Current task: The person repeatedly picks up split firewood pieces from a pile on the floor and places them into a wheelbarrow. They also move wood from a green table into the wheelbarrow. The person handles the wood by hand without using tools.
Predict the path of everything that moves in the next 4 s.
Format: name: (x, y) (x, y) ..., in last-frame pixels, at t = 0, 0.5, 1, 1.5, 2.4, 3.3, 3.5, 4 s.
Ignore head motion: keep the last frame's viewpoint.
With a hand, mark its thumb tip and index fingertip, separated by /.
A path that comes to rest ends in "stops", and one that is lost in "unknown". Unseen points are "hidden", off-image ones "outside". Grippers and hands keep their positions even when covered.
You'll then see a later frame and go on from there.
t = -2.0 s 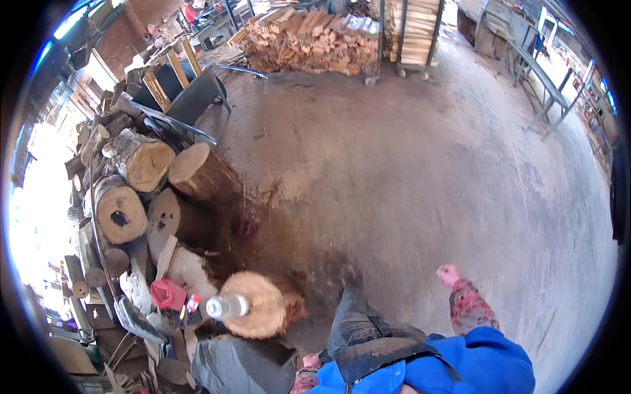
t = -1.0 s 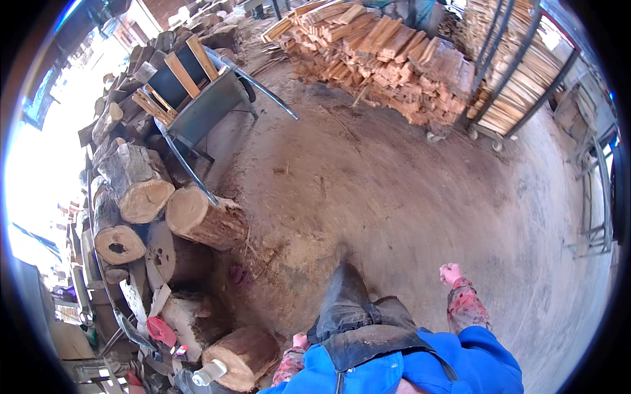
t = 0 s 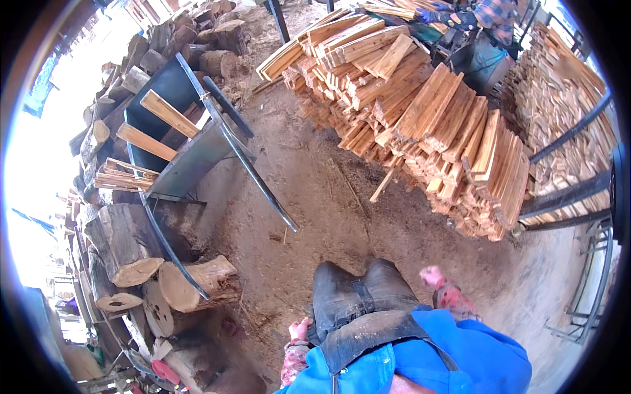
bundle of pale wooden slats: hidden hidden hidden (336, 30) (336, 30) (336, 30) (335, 30) (321, 14)
left hand: (308, 318)/(307, 322) (281, 256)/(283, 260) (261, 168)/(262, 170) (257, 119)/(257, 122) (248, 88)/(248, 89) (241, 73)/(242, 74) (233, 76)/(233, 78) (248, 67)/(249, 69)
right hand: (420, 274)/(421, 277) (363, 194)/(364, 194) (315, 149)/(318, 149) (291, 107)/(295, 109) (261, 73)/(265, 76) (319, 51)/(329, 52) (320, 32)/(328, 37) (311, 12)/(315, 17)

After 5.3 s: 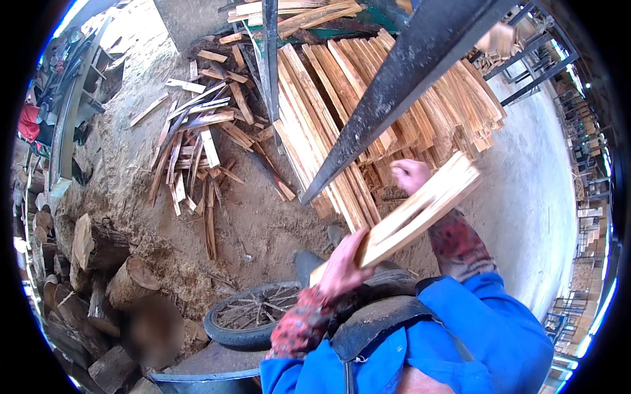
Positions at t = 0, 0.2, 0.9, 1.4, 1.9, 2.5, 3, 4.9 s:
bundle of pale wooden slats: (404, 219) (380, 234) (249, 240) (244, 199) (227, 236) (187, 207) (227, 241) outside
bundle of rough wooden slats: (337, 94) (343, 95) (349, 106) (521, 139) (503, 118) (255, 75) (233, 199) outside
left hand: (372, 267)/(367, 229) (346, 298)/(332, 263) (291, 289)/(273, 266) (275, 243)/(268, 216) (242, 288)/(250, 216) (221, 279)/(225, 224) (245, 272)/(252, 260) (242, 393)/(249, 390)
right hand: (395, 170)/(394, 166) (363, 148)/(366, 140) (391, 130)/(394, 122) (492, 208)/(494, 190) (460, 255)/(498, 218) (340, 271)/(345, 237) (311, 279)/(302, 261) (271, 250)/(271, 245)

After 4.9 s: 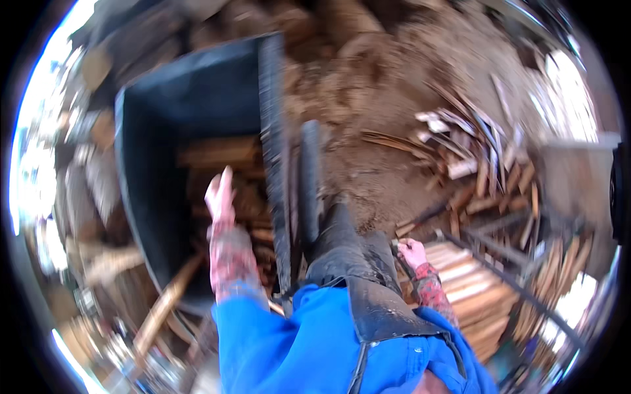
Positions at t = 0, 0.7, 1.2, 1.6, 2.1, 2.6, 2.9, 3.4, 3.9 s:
left hand: (232, 159)/(233, 165) (268, 129)/(255, 130) (418, 139)/(405, 140) (453, 131)/(440, 130) (419, 133)/(404, 133) (444, 158)/(430, 158) (453, 163)/(440, 163) (469, 154)/(459, 148) (557, 202)/(556, 200)
right hand: (398, 245)/(399, 243) (422, 246)/(419, 247) (442, 232)/(436, 236) (474, 242)/(472, 242) (538, 280)/(538, 282) (544, 269)/(544, 270) (540, 268)/(540, 268) (533, 266)/(531, 270) (530, 294)/(525, 301)

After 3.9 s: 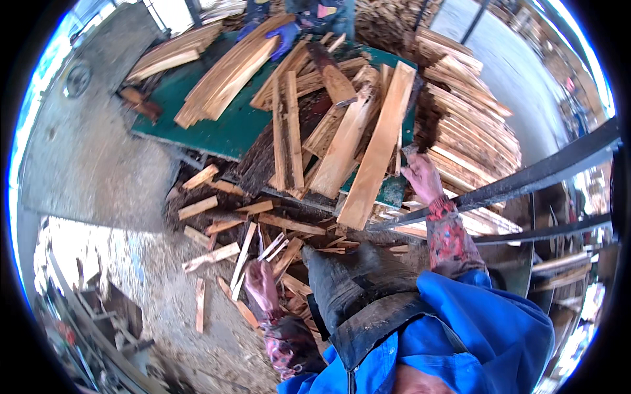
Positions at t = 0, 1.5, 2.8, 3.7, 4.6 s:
armful of mixed boards and bark offcuts: (340, 133) (337, 127) (340, 140) (341, 153) (331, 178)
left hand: (264, 266)/(263, 267) (302, 148)/(276, 126) (303, 150)/(291, 148) (304, 174)/(310, 175) (290, 212)/(301, 210)
right hand: (404, 170)/(410, 159) (394, 141)/(406, 149) (377, 137)/(387, 140) (378, 151)/(383, 152) (382, 197)/(396, 192)

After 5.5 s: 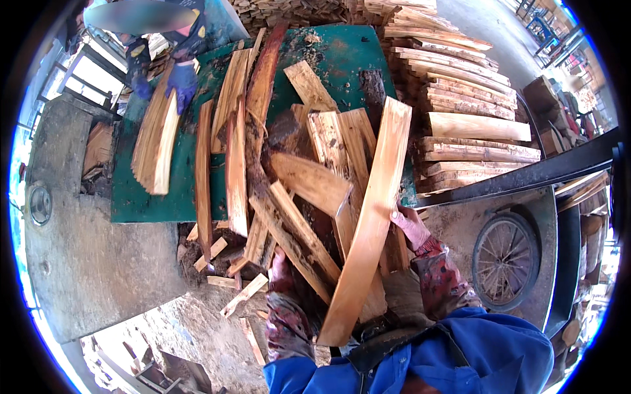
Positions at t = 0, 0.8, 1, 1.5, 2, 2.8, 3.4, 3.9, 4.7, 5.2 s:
armful of mixed boards and bark offcuts: (333, 217) (332, 224) (336, 226) (356, 227) (347, 201) (327, 253) (349, 319) (435, 351) (524, 206) (537, 197)
left hand: (275, 248)/(287, 236) (324, 269)/(308, 252) (355, 278)/(328, 264) (396, 304)/(361, 297) (397, 323)/(363, 308) (442, 333)/(405, 331) (483, 321)/(455, 344) (538, 279)/(524, 293) (568, 154)/(566, 160) (562, 162)/(557, 164)
right hand: (391, 217)/(385, 199) (406, 221)/(397, 198) (419, 225)/(403, 201) (440, 237)/(417, 212) (420, 225)/(400, 211) (390, 241)/(372, 242) (363, 285)/(352, 289) (455, 336)/(445, 342) (580, 203)/(575, 208) (575, 212)/(571, 224)

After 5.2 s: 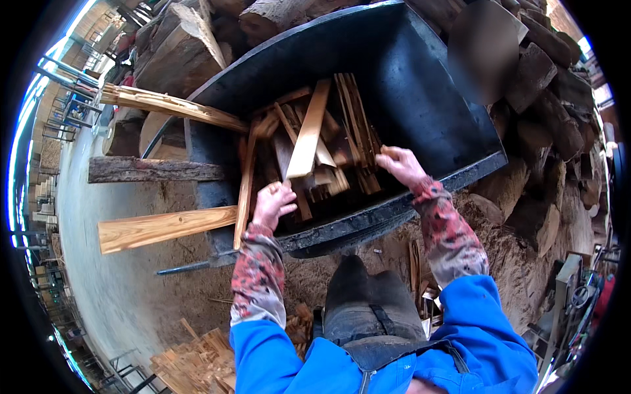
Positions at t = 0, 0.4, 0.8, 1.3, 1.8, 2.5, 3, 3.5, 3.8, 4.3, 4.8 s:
narrow reddish-edged plank: (246, 185) (246, 185) (246, 192) (228, 203) (204, 228) (200, 256) (193, 250) (193, 250) (193, 250) hidden hidden
left hand: (286, 182)/(286, 185) (292, 214)/(282, 210) (251, 234)/(235, 222) (217, 254)/(206, 236) (179, 302)/(163, 276) (143, 280)/(148, 267) (184, 286)/(177, 264) (349, 252)/(348, 241) (394, 237)/(392, 229) (457, 238)/(454, 234) (483, 224)/(481, 224)
right hand: (376, 158)/(381, 149) (385, 191)/(386, 179) (382, 196)/(384, 186) (379, 195)/(382, 185) (379, 194)/(382, 184) (377, 192)/(382, 182) (376, 193)/(380, 183) (398, 208)/(397, 198) (428, 240)/(424, 240) (449, 283)/(444, 288) (453, 305)/(448, 307)

